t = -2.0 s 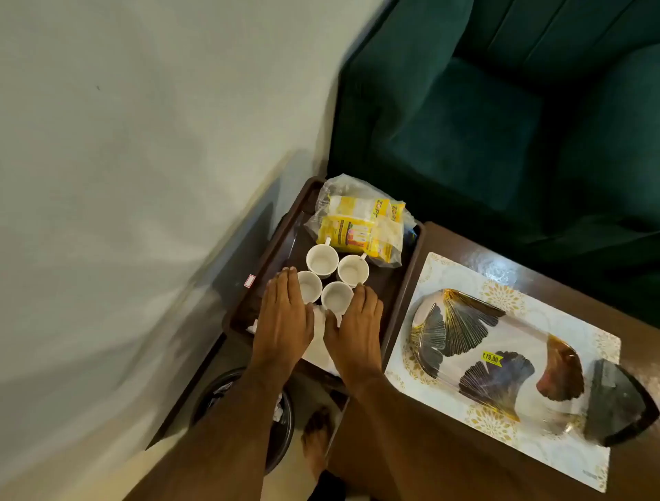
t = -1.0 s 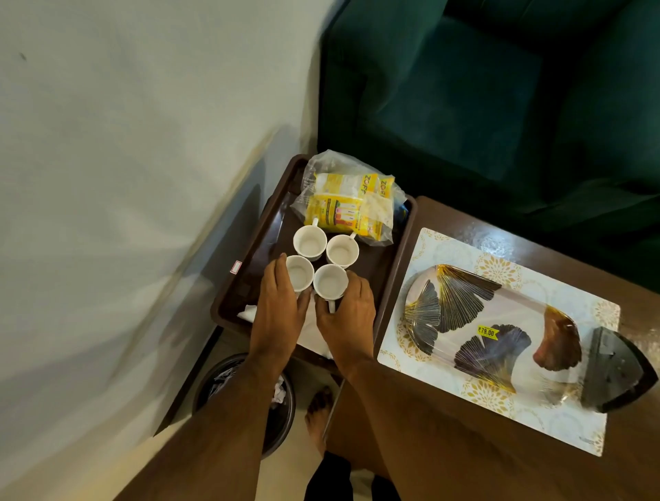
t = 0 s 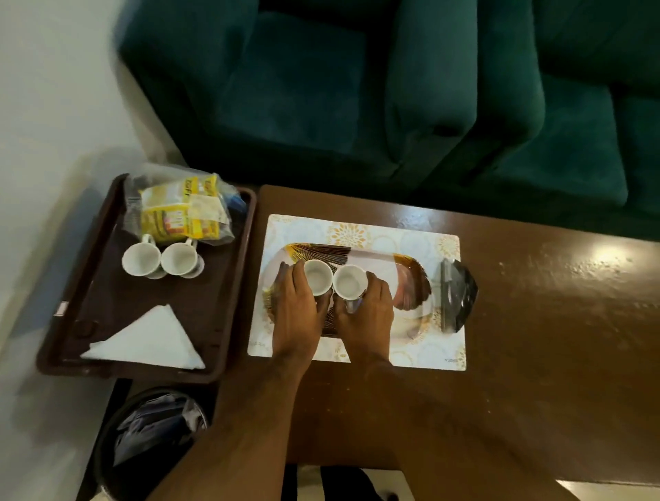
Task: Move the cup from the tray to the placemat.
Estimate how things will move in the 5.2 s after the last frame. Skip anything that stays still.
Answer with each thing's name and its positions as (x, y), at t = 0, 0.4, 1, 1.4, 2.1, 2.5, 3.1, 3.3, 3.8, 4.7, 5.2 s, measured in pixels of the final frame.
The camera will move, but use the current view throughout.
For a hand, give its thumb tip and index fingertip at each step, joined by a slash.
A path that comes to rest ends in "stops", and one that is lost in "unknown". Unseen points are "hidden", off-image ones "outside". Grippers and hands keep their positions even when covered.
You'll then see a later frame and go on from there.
white cup: (317, 278) (337, 296) stops
white cup: (350, 282) (366, 299) stops
white cup: (142, 259) (142, 259) (142, 259) (142, 259) (142, 259) (142, 259) (142, 259) (143, 259) (144, 260) (152, 270) (166, 276)
white cup: (180, 259) (180, 259) (180, 259) (180, 259) (180, 259) (180, 259) (180, 259) (180, 259) (181, 260) (188, 266) (204, 272)
left hand: (330, 289)/(303, 263) (350, 305)/(325, 279) (337, 319)/(325, 313) (332, 321)/(329, 326) (339, 325)/(334, 331) (328, 330)/(315, 320) (207, 260)/(208, 248) (156, 255)/(167, 231) (130, 242)/(152, 230) (145, 250)/(152, 243) (160, 256)/(168, 247)
right hand: (335, 296)/(361, 274) (355, 310)/(380, 290) (359, 322)/(378, 316) (362, 323)/(366, 330) (363, 329)/(369, 334) (374, 321)/(382, 326) (258, 249)/(259, 248) (220, 238)/(218, 232) (195, 246)/(179, 234) (200, 257)/(192, 246) (211, 260)/(204, 248)

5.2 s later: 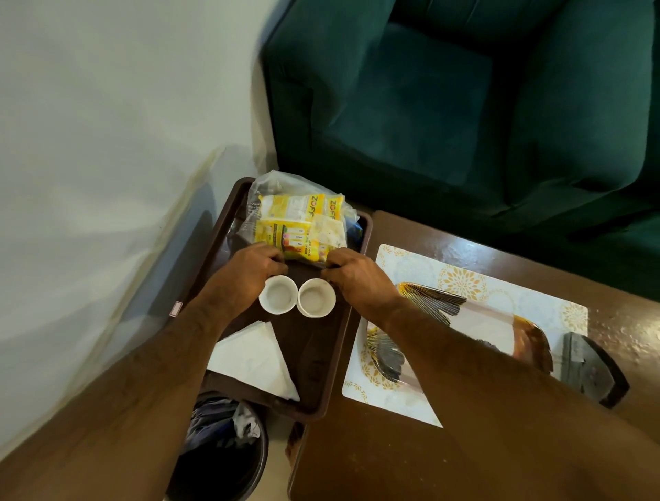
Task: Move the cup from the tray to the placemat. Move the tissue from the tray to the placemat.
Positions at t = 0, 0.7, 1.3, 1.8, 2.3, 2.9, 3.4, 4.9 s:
white cup: (277, 294) (413, 298) (448, 316) (451, 318) (451, 316) (451, 316) (453, 318) (460, 317)
white cup: (316, 297) (456, 307) (485, 329) (484, 329) (485, 329) (487, 329) (488, 329) (497, 329)
left hand: (278, 274)/(285, 265) (417, 280)/(423, 277) (459, 306)/(464, 299) (461, 304)/(465, 296) (419, 311)/(439, 292) (444, 330)/(449, 298) (446, 329)/(451, 300) (331, 309)/(319, 264)
right hand: (328, 288)/(322, 274) (475, 303)/(468, 288) (503, 319)/(494, 309) (501, 320)/(492, 309) (516, 345)/(515, 316) (490, 347)/(498, 319) (494, 352)/(500, 319) (401, 299)/(415, 264)

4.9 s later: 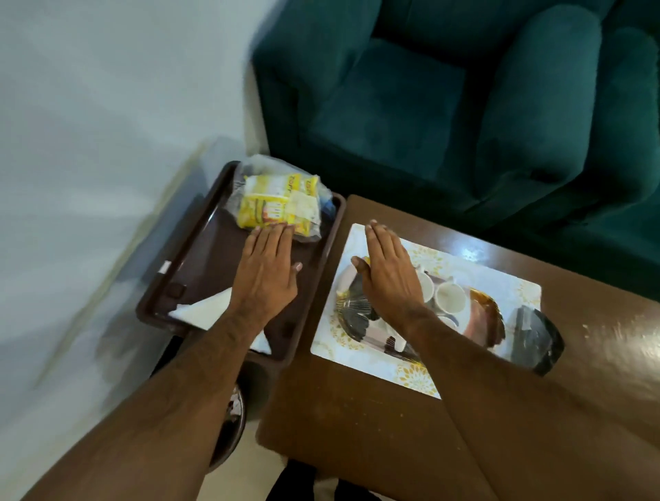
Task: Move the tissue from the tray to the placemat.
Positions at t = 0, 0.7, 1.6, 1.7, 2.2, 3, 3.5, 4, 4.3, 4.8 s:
folded white tissues: (213, 311) (213, 311) (232, 315) (231, 314) (233, 313) (303, 255) (422, 259) (544, 295) (592, 318) (589, 338)
left hand: (296, 266)/(287, 226) (223, 309)/(204, 279) (227, 309)/(212, 291) (227, 309)/(213, 291) (230, 305)/(220, 296) (283, 254)/(280, 256) (397, 249)/(396, 248) (505, 274)/(508, 268) (525, 289)/(560, 285) (552, 300)/(562, 306)
right hand: (355, 256)/(370, 229) (238, 304)/(249, 276) (238, 326)/(244, 290) (238, 325)/(243, 290) (234, 326)/(244, 288) (303, 268)/(313, 246) (407, 277)/(431, 244) (518, 318)/(557, 293) (565, 343)/(602, 328) (563, 357)/(584, 352)

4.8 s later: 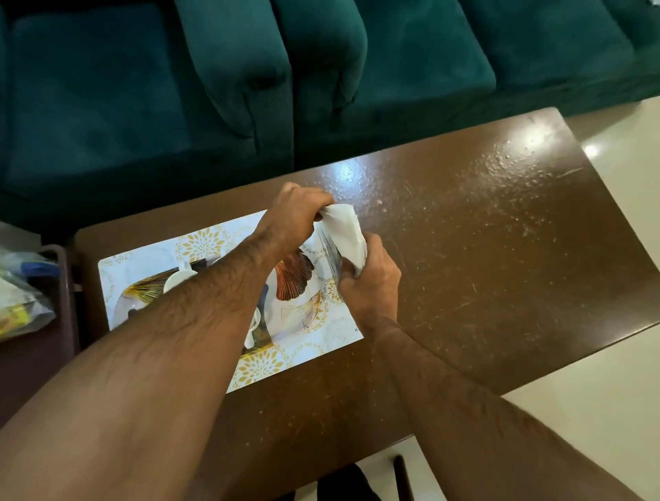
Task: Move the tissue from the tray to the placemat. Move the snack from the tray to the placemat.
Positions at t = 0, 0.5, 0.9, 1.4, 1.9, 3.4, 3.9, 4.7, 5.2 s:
folded white tissues: (345, 231) (342, 241) (341, 249) (339, 246) (337, 241) (327, 237) stops
left hand: (314, 211)/(326, 210) (311, 219)/(331, 215) (321, 222)/(333, 219) (316, 220)/(332, 217) (314, 220)/(323, 219) (302, 236)/(320, 202) (281, 226)/(269, 190) (32, 276)/outside outside
right hand: (346, 260)/(355, 244) (346, 275)/(351, 259) (346, 284)/(353, 271) (348, 277)/(356, 288) (347, 275)/(355, 284) (332, 276)/(356, 257) (334, 254)/(367, 223) (85, 268)/(120, 211) outside

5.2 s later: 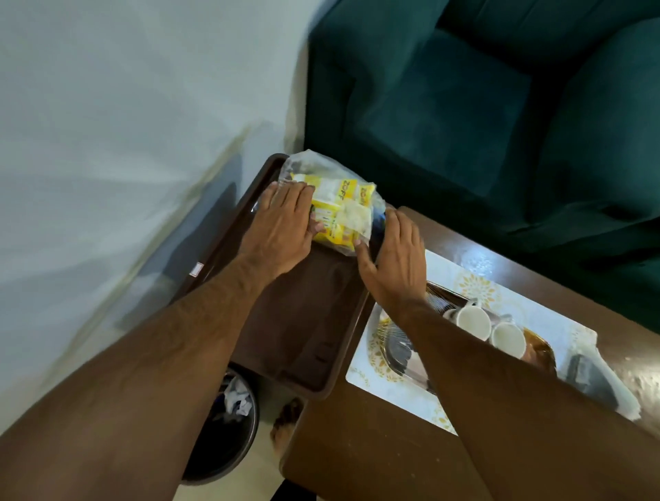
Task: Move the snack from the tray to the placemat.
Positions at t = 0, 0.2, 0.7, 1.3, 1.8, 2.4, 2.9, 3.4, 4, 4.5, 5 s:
clear zip bag: (334, 201) (334, 201) (328, 208) (309, 218) (321, 210) (324, 209) (323, 179) (331, 219) (322, 244) (320, 254) (292, 258)
yellow snack packet: (336, 221) (336, 221) (324, 228) (310, 238) (328, 236) (310, 282) stops
yellow snack packet: (336, 190) (336, 190) (332, 199) (307, 215) (319, 220) (325, 239) (326, 241) (331, 229) stops
left hand: (320, 221)/(306, 188) (301, 226)/(287, 191) (298, 236)/(278, 198) (249, 194)/(262, 178) (255, 185)/(265, 174) (318, 153)/(275, 69) (278, 144)/(250, 60) (307, 189)/(296, 165) (266, 200)/(236, 174) (283, 245)/(266, 230) (274, 248)/(266, 226)
right hand: (360, 236)/(391, 212) (343, 238)/(371, 212) (351, 263)/(357, 218) (360, 213)/(351, 198) (369, 159)/(365, 165) (391, 165)/(399, 175) (394, 138)/(406, 150) (393, 133)/(400, 112) (390, 231)/(403, 203) (356, 251)/(381, 243) (318, 255)/(324, 237)

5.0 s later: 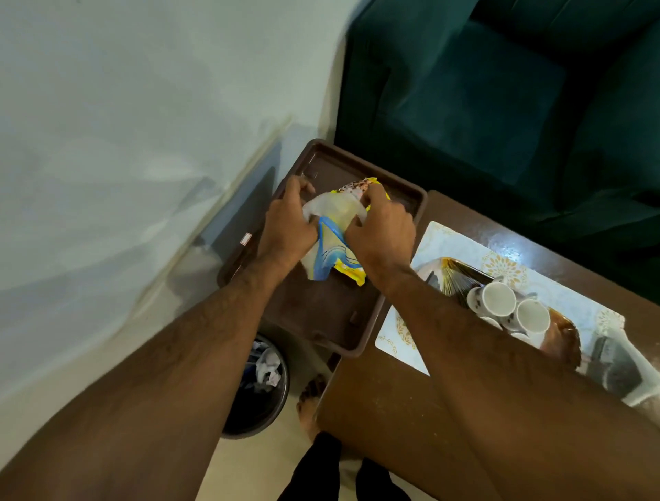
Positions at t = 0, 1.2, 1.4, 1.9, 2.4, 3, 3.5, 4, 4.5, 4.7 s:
clear zip bag: (329, 233) (246, 279) (214, 320) (221, 386) (229, 375) (237, 359) stops
left hand: (318, 219)/(313, 197) (247, 242)/(259, 250) (209, 309)/(218, 300) (217, 389)/(219, 367) (231, 391)/(218, 381) (226, 355)/(208, 342) (228, 299)/(208, 278) (320, 264)/(300, 239) (341, 252)/(322, 226) (343, 240)/(317, 215)
right hand: (359, 225)/(364, 208) (257, 290)/(266, 264) (231, 332)/(228, 311) (248, 408)/(224, 382) (256, 409)/(242, 389) (250, 386)/(237, 366) (248, 356)/(229, 302) (341, 303)/(329, 257) (364, 274)/(361, 237) (372, 237)/(380, 210)

